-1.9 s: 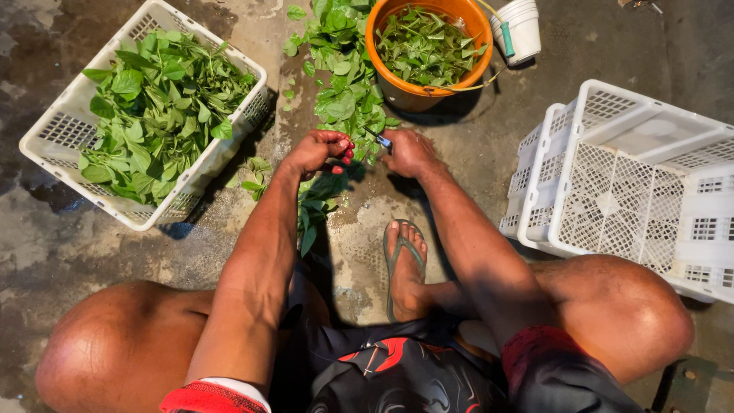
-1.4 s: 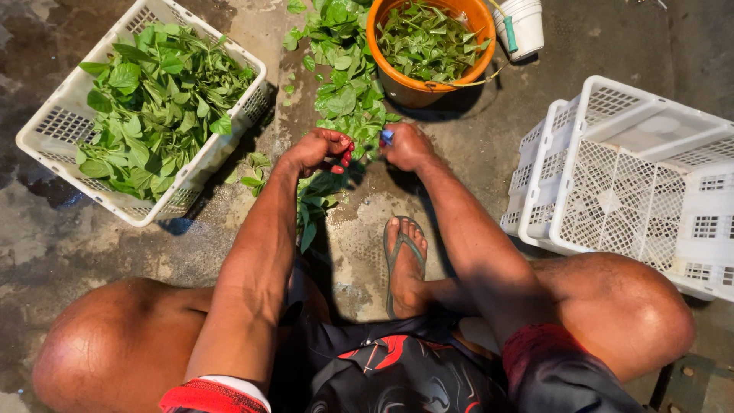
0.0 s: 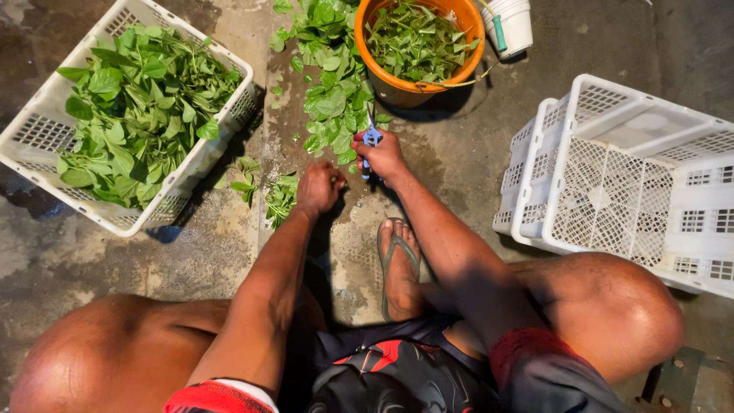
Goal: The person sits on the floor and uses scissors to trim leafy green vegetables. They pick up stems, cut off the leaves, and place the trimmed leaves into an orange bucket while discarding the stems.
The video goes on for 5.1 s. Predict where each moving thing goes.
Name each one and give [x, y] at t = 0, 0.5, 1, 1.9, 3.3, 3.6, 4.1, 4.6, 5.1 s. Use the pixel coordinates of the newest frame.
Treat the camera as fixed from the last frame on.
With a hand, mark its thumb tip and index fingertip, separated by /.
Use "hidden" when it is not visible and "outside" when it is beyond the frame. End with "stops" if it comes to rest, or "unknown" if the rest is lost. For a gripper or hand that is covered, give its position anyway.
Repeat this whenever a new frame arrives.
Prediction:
blue-handled scissors: [372, 138] [371, 146] [362, 151] [362, 151] [359, 152] [359, 152] [360, 146] [370, 144] [362, 151]
leafy green sprig: hidden [349, 140] [342, 145] [343, 145] [338, 138] [338, 138] [340, 137] [342, 128] [342, 117]
left hand: [337, 184]/[340, 181] [337, 123]/[341, 118] [331, 125]/[338, 123] [333, 127]/[340, 125] [338, 132]/[327, 121] [337, 132]/[328, 119] [337, 135]/[329, 121] [328, 121]/[327, 117] [319, 117]/[323, 109]
right hand: [352, 145]/[356, 140] [367, 136]/[364, 153] [354, 144]/[357, 163] [356, 144]/[361, 163] [353, 142]/[355, 163] [353, 142]/[354, 164] [349, 146]/[357, 163] [355, 143]/[358, 149] [354, 164]/[361, 153]

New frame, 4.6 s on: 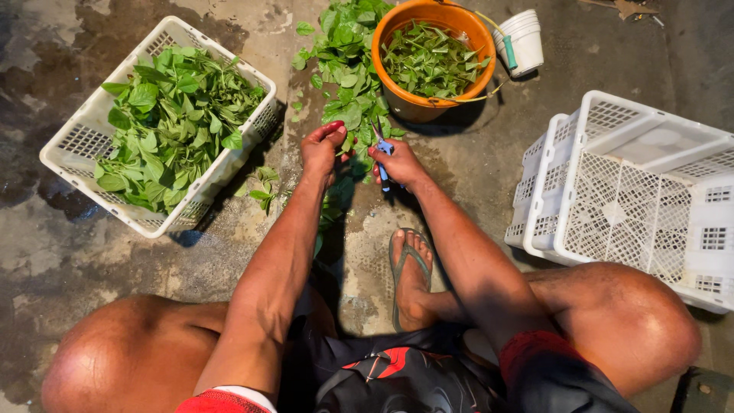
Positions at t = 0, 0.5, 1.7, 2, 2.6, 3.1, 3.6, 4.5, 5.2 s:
blue-handled scissors: [383, 149] [376, 157] [377, 143] [374, 151] [385, 129] [435, 85] [407, 109] [361, 139] [374, 131]
leafy green sprig: [357, 134] [357, 125] [361, 132] [359, 128] [365, 136] [422, 75] hidden hidden hidden
leafy green sprig: hidden hidden hidden hidden hidden hidden [304, 206] [330, 130] [344, 138]
left hand: [343, 127]/[343, 124] [335, 124]/[339, 117] [342, 129]/[349, 126] [337, 129]/[343, 126] [350, 135]/[357, 133] [310, 188]/[306, 184] [294, 218]/[285, 213] [313, 139]/[313, 133] [322, 145]/[324, 141]
right hand: [369, 149]/[372, 155] [367, 169]/[374, 159] [373, 158]/[380, 135] [368, 168]/[376, 150] [366, 139]/[374, 139] [419, 77]/[416, 78] [390, 107]/[391, 105] [356, 159]/[361, 137] [389, 150]/[374, 129]

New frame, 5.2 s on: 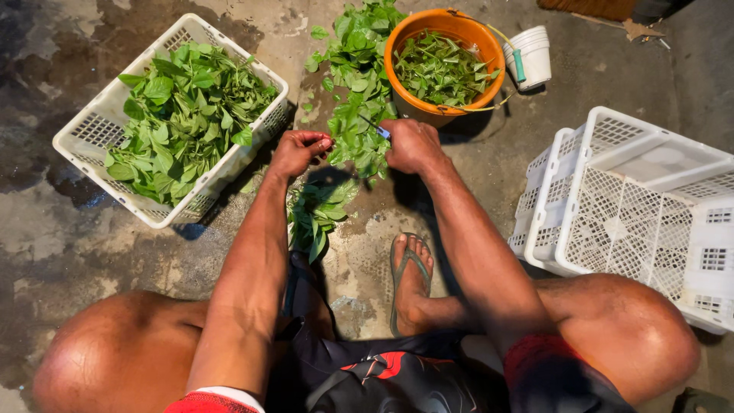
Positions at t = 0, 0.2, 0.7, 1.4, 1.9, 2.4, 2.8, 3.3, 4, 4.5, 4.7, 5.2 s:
blue-handled scissors: [382, 132] [375, 134] [382, 138] [377, 138] [379, 131] [445, 93] [400, 122] [392, 137] [392, 147] [383, 155] [378, 157] [379, 145]
leafy green sprig: [351, 138] [351, 141] [354, 145] [355, 149] [356, 153] [436, 67] hidden hidden hidden hidden hidden hidden
leafy green sprig: hidden hidden hidden hidden hidden hidden hidden [325, 196] [323, 196] [344, 138] [354, 120] [361, 130]
left hand: [329, 143]/[331, 140] [332, 146]/[335, 143] [333, 150]/[337, 147] [334, 149]/[340, 155] [337, 153]/[342, 155] [283, 178]/[284, 174] [284, 205]/[285, 196] [308, 193]/[305, 192] [308, 193]/[298, 191] [312, 140]/[313, 151] [319, 126]/[323, 136] [332, 130]/[336, 140]
right hand: [395, 152]/[382, 130] [391, 155]/[381, 137] [388, 165]/[380, 140] [381, 167]/[369, 138] [362, 151]/[362, 138] [430, 73]/[428, 87] [380, 117]/[386, 119] [370, 140]/[376, 140] [374, 154]/[379, 153] [373, 167]/[375, 158] [372, 169]/[378, 159] [372, 156]/[382, 140]

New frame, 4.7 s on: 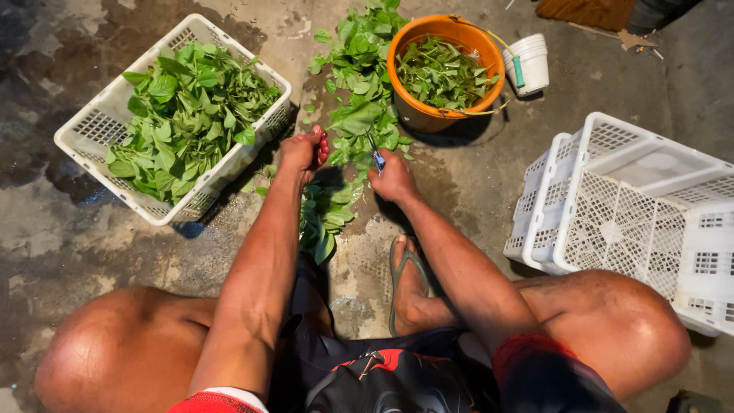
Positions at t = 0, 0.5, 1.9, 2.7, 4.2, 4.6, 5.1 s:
blue-handled scissors: [378, 159] [379, 147] [379, 156] [375, 157] [425, 115] [380, 144] [360, 148]
leafy green sprig: [356, 123] [361, 133] [359, 150] [359, 155] hidden hidden hidden
leafy green sprig: hidden hidden hidden hidden [318, 190] [337, 124] [338, 116]
left hand: [320, 128]/[324, 138] [333, 132]/[337, 142] [342, 139]/[342, 150] [339, 151]/[336, 158] [307, 177]/[302, 176] [300, 131]/[302, 134] [304, 126]/[307, 129]
right hand: [372, 171]/[379, 161] [373, 158]/[382, 143] [370, 174]/[375, 155] [379, 167]/[380, 157] [409, 110]/[408, 110] [368, 154]/[370, 147] [350, 163]/[359, 154]

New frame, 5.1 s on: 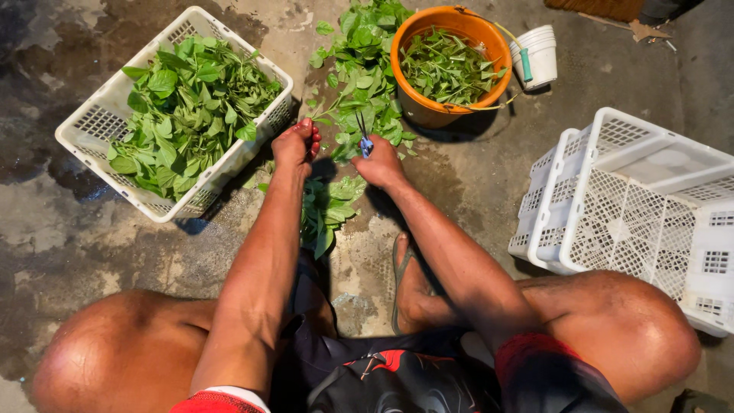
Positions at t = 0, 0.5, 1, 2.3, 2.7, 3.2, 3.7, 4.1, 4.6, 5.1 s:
blue-handled scissors: [366, 143] [364, 146] [384, 140] [380, 140] [375, 143] [381, 142] [384, 146] [378, 150] [398, 123] [435, 104]
leafy green sprig: [343, 110] [347, 112] [352, 118] [358, 132] [361, 138] [358, 142] [361, 144] [360, 149] [380, 125] hidden
left hand: [309, 120]/[312, 123] [310, 119]/[310, 117] [321, 123]/[320, 121] [334, 129]/[337, 131] [341, 136]/[344, 137] [336, 137]/[338, 142] [337, 138]/[336, 148] [341, 145]/[338, 153] [327, 140]/[333, 151] [301, 193]/[282, 196]
right hand: [356, 159]/[364, 150] [352, 160]/[354, 159] [373, 155]/[377, 155] [382, 155]/[381, 144] [375, 160]/[377, 138] [377, 158]/[381, 138] [382, 160]/[379, 140] [374, 161]/[374, 151] [378, 123]/[383, 123] [416, 88]/[421, 98]

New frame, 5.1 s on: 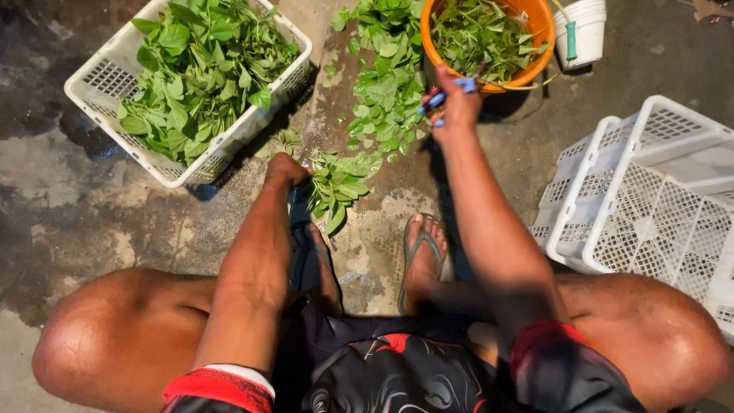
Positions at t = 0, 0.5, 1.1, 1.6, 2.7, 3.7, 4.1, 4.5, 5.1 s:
blue-handled scissors: [461, 86] [423, 116] [415, 131] [387, 126] [456, 81] [390, 129] [358, 143] [368, 131] [376, 136]
leafy green sprig: hidden [320, 176] [331, 143] [346, 94] hidden hidden hidden hidden hidden
leafy green sprig: hidden hidden hidden hidden [325, 174] [336, 80] [332, 64] [360, 76] [370, 87]
left hand: [311, 172]/[291, 174] [307, 182]/[294, 177] [310, 139]/[314, 142] [330, 105]/[332, 103] [308, 175]/[305, 172] [310, 99]/[313, 94] [317, 93]/[315, 87] [339, 101]/[340, 96] [347, 100]/[345, 95]
right hand: [442, 67]/[446, 78] [401, 121]/[408, 119] [396, 138]/[401, 137] [368, 133]/[369, 126] [431, 76]/[436, 75] [379, 141]/[384, 131] [343, 155]/[346, 149] [356, 145]/[360, 145] [363, 148]/[365, 150]

